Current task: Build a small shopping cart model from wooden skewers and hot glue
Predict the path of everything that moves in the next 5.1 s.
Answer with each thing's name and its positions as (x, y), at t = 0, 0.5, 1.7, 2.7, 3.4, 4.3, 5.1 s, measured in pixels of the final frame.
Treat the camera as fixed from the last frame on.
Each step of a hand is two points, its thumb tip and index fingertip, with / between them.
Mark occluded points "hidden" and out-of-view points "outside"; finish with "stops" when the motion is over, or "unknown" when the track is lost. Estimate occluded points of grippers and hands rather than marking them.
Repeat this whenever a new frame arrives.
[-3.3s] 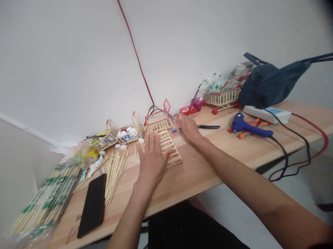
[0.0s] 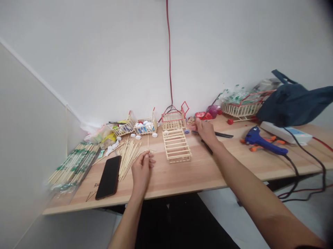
left hand: (149, 154)/(150, 151) (148, 154)/(151, 152) (160, 145)/(166, 144) (151, 140)/(155, 136) (162, 159)/(158, 144) (167, 160)/(167, 148) (169, 137)/(169, 130)
right hand: (197, 118)/(192, 126) (189, 122)/(188, 136) (183, 131)/(185, 143) (181, 131)/(179, 135) (189, 133)/(184, 128) unknown

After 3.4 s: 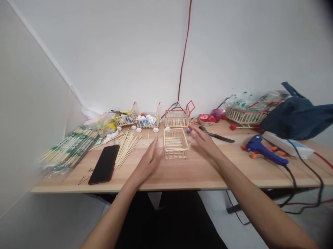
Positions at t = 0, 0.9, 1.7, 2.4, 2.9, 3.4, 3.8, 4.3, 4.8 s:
left hand: (162, 152)/(159, 138) (166, 154)/(167, 143) (171, 132)/(171, 126) (168, 132)/(171, 127) (157, 130)/(159, 124) (187, 150)/(187, 152) (187, 150)/(186, 154) (184, 150)/(186, 152) (185, 146)/(185, 148)

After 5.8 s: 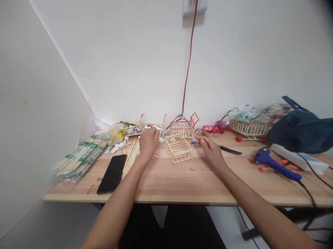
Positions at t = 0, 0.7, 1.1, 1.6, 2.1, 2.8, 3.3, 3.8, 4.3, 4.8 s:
left hand: (159, 131)/(159, 137) (149, 129)/(151, 129) (151, 128)/(151, 128) (152, 124)/(153, 123) (151, 131)/(151, 132) (149, 131)/(151, 131) (152, 125)/(154, 125) (153, 123)/(154, 122) (149, 132)/(149, 131) (159, 124)/(157, 126)
right hand: (202, 140)/(196, 138) (206, 126)/(200, 127) (200, 128)/(195, 129) (198, 129)/(193, 130) (196, 130)/(191, 131) (195, 132)/(191, 132) (195, 132)/(191, 132) (194, 133)/(190, 132) (194, 133)/(190, 133) (194, 132)/(191, 131)

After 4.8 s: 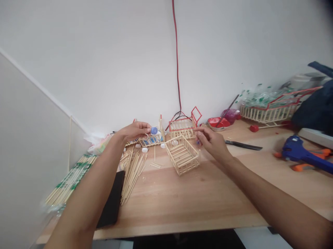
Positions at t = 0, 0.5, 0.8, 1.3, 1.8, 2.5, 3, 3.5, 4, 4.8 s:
darker blue bottle cap: (154, 130) (192, 135) (197, 130) (197, 129) (197, 128) (197, 129) (196, 130) (194, 129) (207, 131) (211, 132)
light blue bottle cap: hidden hidden hidden hidden hidden hidden (165, 132) (190, 131) (203, 135) (204, 136)
left hand: (153, 131)/(152, 133) (192, 136)/(189, 138) (169, 128)/(169, 131) (148, 137)/(149, 138) (152, 136)/(151, 138) (154, 138)/(151, 137) (164, 135)/(164, 128) (191, 134)/(194, 129) (183, 130)/(188, 127) (159, 133)/(155, 136)
right hand: (198, 133)/(194, 131) (190, 144)/(189, 130) (197, 134)/(196, 128) (197, 132)/(197, 128) (197, 131)/(197, 128) (197, 132)/(197, 128) (198, 131)/(193, 130) (195, 134)/(190, 128) (199, 129)/(197, 130) (200, 129)/(203, 134)

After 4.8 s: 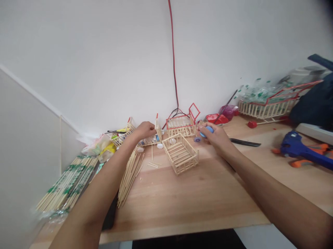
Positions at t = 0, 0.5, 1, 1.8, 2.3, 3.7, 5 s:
darker blue bottle cap: (210, 129) (210, 130) (209, 130) (209, 129) (209, 129) (203, 137) (204, 138)

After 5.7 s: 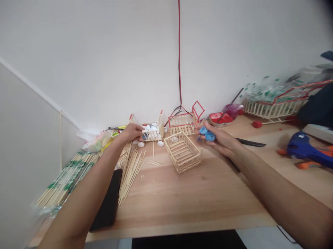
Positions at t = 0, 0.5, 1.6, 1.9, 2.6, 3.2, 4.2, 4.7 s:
darker blue bottle cap: (209, 137) (209, 137) (209, 138) (209, 138) (217, 141) (164, 192) (163, 195) (162, 201)
light blue bottle cap: (213, 137) (213, 137) (212, 138) (212, 137) (221, 143) (172, 194) (171, 197) (170, 204)
light blue bottle cap: (203, 131) (203, 131) (203, 131) (203, 132) (209, 135) hidden (150, 193) (150, 193)
light blue bottle cap: hidden hidden (138, 126) (146, 140) (154, 164) (145, 183) (141, 188) (142, 186)
left hand: (144, 135)/(147, 132) (138, 138)/(142, 139) (134, 133)/(141, 128) (142, 147)/(145, 140) (151, 167)/(151, 160) (141, 182)/(144, 178) (139, 187)/(139, 186) (139, 187)/(143, 178)
right hand: (202, 123)/(200, 129) (202, 123)/(200, 129) (201, 124)/(199, 129) (201, 124)/(199, 129) (208, 126)/(200, 132) (166, 198)/(159, 188) (165, 199)/(159, 189) (168, 194)/(164, 187)

